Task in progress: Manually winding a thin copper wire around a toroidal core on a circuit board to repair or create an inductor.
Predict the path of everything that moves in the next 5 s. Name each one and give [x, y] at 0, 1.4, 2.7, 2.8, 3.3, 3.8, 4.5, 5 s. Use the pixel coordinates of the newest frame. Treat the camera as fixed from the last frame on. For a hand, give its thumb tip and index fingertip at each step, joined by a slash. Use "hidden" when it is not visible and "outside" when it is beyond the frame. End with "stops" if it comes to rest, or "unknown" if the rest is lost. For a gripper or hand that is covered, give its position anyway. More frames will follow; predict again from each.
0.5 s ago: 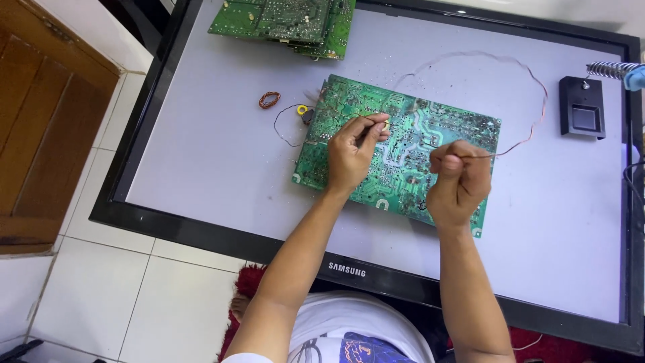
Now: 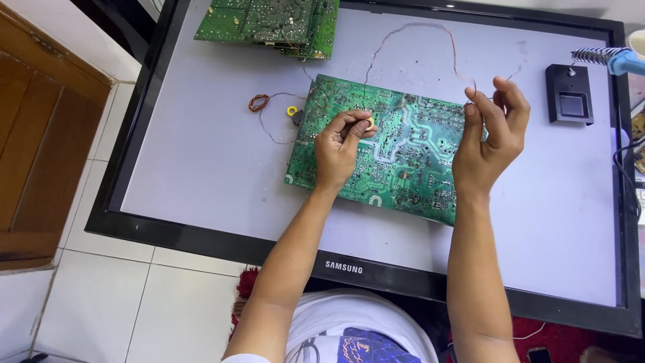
yellow toroidal core: [370, 123] [376, 124] [383, 130] stops
long thin copper wire: [450, 40] [393, 105] [390, 114] [389, 114] [384, 109] [380, 115] [382, 122] [392, 115]
left hand: [364, 121]/[368, 117] [375, 126]/[372, 123] [377, 132]/[377, 126] [375, 133]/[373, 127] [374, 137]/[374, 136] stops
right hand: [473, 100]/[469, 89] [401, 97]/[390, 96] [387, 96]/[382, 103] [391, 93]/[382, 98] [391, 100]/[384, 99] [381, 104]/[376, 106] [388, 119]/[381, 112] [395, 98]/[395, 94]

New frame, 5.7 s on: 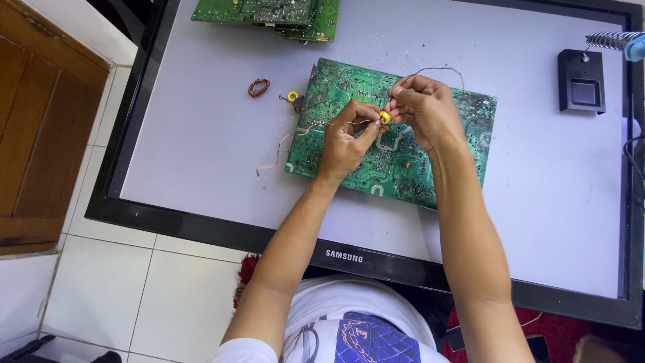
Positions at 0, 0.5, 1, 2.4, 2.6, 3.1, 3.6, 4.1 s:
yellow toroidal core: [384, 117] [380, 114] [372, 105] [367, 108] [372, 111] [363, 107] [375, 111] [369, 108]
long thin copper wire: [391, 105] [387, 103] [373, 115] [350, 125] [385, 115] [389, 172] [387, 149] [377, 154]
left hand: [379, 120]/[376, 118] [373, 116]/[370, 112] [366, 109]/[359, 96] [362, 112]/[358, 114] [369, 116]/[363, 118] [359, 113]/[355, 110] [371, 116]/[365, 114] [366, 115]/[361, 110]
right hand: [393, 87]/[391, 89] [381, 99]/[379, 105] [372, 123]/[370, 118] [405, 136]/[377, 137] [395, 130]/[385, 111] [399, 195]/[393, 202] [374, 141]/[377, 110] [374, 152]/[387, 173]

